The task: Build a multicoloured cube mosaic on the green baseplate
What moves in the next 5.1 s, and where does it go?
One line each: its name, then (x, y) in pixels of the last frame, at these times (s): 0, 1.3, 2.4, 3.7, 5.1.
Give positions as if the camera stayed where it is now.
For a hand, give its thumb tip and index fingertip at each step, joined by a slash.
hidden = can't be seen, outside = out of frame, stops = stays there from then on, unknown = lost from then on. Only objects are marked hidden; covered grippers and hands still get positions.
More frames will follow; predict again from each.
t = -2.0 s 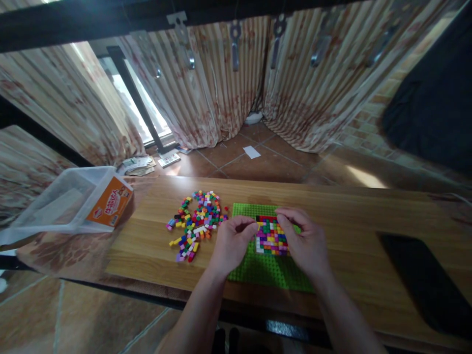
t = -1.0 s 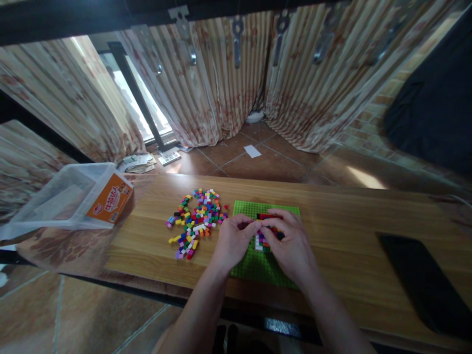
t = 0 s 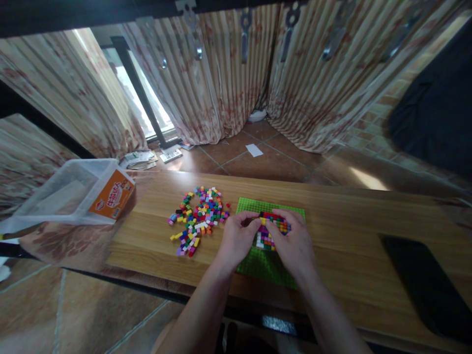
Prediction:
small white brick: hidden hidden (228, 220) (263, 229) (265, 227)
left hand: (262, 220)/(263, 219) (194, 228)/(198, 224) (228, 225)/(228, 225) (266, 238)/(262, 231) (264, 233)/(272, 235)
right hand: (269, 220)/(271, 213) (281, 222)/(279, 217) (280, 220)/(277, 215) (280, 221)/(277, 215) (268, 222)/(274, 212)

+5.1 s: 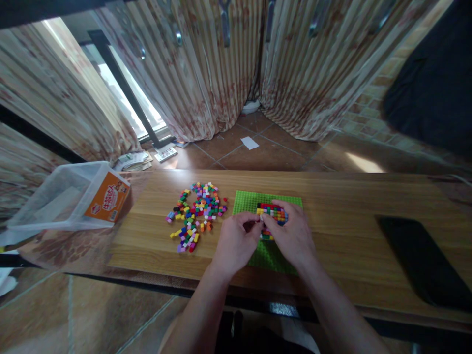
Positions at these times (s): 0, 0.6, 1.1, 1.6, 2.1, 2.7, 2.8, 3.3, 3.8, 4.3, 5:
left hand: (261, 224)/(270, 225) (255, 222)/(263, 222) (205, 218)/(212, 214) (212, 219)/(217, 220) (261, 220)/(262, 223) (256, 221)/(264, 222) (256, 222)/(265, 223) (257, 223)/(266, 223) (257, 223)/(266, 224) (257, 224)/(267, 224) (233, 216)/(241, 217)
right hand: (265, 213)/(270, 203) (269, 211)/(272, 203) (270, 232)/(271, 207) (271, 230)/(269, 208) (270, 221)/(265, 216) (270, 218)/(265, 221) (270, 218)/(264, 222) (267, 218)/(262, 221) (269, 216)/(268, 212) (268, 215)/(267, 209) (274, 212)/(272, 207)

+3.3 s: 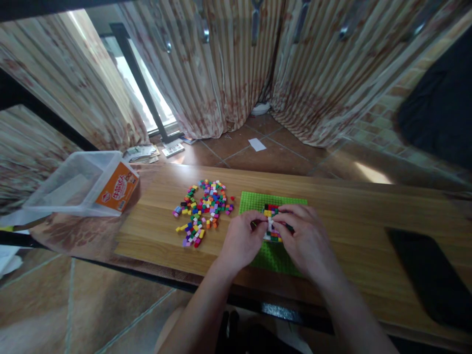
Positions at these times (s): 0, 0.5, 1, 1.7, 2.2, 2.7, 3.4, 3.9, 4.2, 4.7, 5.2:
small pale pink brick: hidden hidden hidden hidden hidden hidden (226, 213) (274, 226) (274, 226) stops
left hand: (264, 224)/(273, 225) (264, 224)/(273, 226) (264, 224)/(274, 226) (241, 215)/(247, 217) (207, 218)/(211, 219) (208, 217)/(214, 220) (226, 214)/(229, 219) (274, 228)/(277, 232) (272, 226)/(275, 232) (269, 223)/(270, 229) (267, 221)/(268, 228)
right hand: (275, 219)/(269, 223) (277, 218)/(276, 213) (276, 217)/(275, 210) (283, 214)/(280, 210) (290, 211)/(285, 210) (289, 212)/(284, 211) (288, 212)/(283, 210) (288, 212)/(282, 209) (288, 212)/(282, 209) (285, 214)/(279, 212) (281, 216)/(276, 212)

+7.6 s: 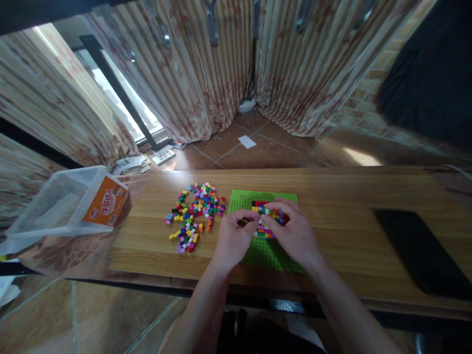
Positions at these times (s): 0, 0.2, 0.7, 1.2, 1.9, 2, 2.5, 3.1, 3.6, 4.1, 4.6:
left hand: (259, 222)/(263, 219) (258, 222)/(263, 220) (255, 223)/(262, 220) (253, 224)/(259, 221) (205, 223)/(209, 224) (206, 227)/(208, 228) (208, 220)/(211, 222) (250, 221)/(253, 225) (253, 218)/(259, 222) (250, 217)/(259, 219) (250, 216)/(260, 217)
right hand: (263, 215)/(264, 209) (262, 215)/(265, 209) (261, 215)/(264, 209) (262, 216)/(263, 210) (268, 229)/(267, 208) (269, 228)/(268, 207) (272, 218)/(272, 203) (277, 210)/(272, 206) (277, 211)/(272, 206) (262, 222)/(255, 217) (261, 221)/(254, 218)

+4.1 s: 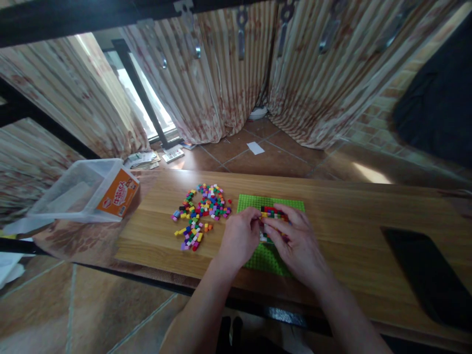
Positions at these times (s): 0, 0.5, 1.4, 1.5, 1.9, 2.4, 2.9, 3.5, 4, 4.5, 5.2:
left hand: (255, 221)/(265, 224) (256, 221)/(265, 223) (198, 220)/(204, 217) (199, 224)/(204, 221) (205, 231)/(213, 226) (228, 219)/(233, 221) (259, 226)/(268, 226) (259, 226)/(264, 231) (259, 226)/(265, 231) (259, 224)/(265, 227) (258, 225)/(264, 226)
right hand: (268, 228)/(261, 222) (267, 226)/(260, 223) (287, 216)/(280, 215) (287, 216)/(279, 215) (284, 217)/(278, 216) (283, 215)/(277, 215) (284, 215)/(276, 214) (284, 215)/(276, 214) (283, 215)/(276, 215) (278, 222)/(268, 217) (274, 228)/(261, 226)

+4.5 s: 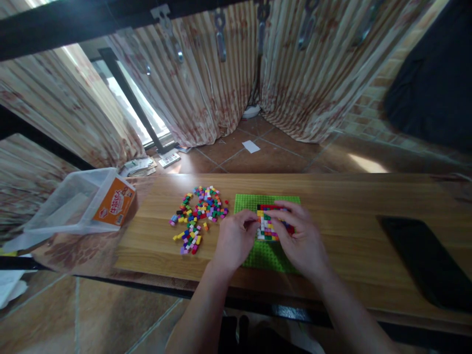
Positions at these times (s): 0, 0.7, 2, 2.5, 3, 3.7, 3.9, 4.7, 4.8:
small orange brick: hidden hidden hidden (243, 225) (261, 227) (259, 223) stops
left hand: (256, 223)/(262, 226) (255, 224)/(261, 224) (204, 231)/(209, 229) (243, 226)/(240, 225) (263, 230)/(261, 229) (246, 234)/(258, 231) (249, 238)/(262, 233) (251, 240)/(265, 239) (251, 240)/(265, 241)
right hand: (274, 220)/(264, 215) (271, 226)/(259, 224) (279, 219)/(271, 216) (260, 229)/(256, 220) (265, 229)/(259, 228) (260, 225)/(257, 227) (259, 224)/(258, 227) (265, 219)/(272, 206) (264, 219)/(272, 204)

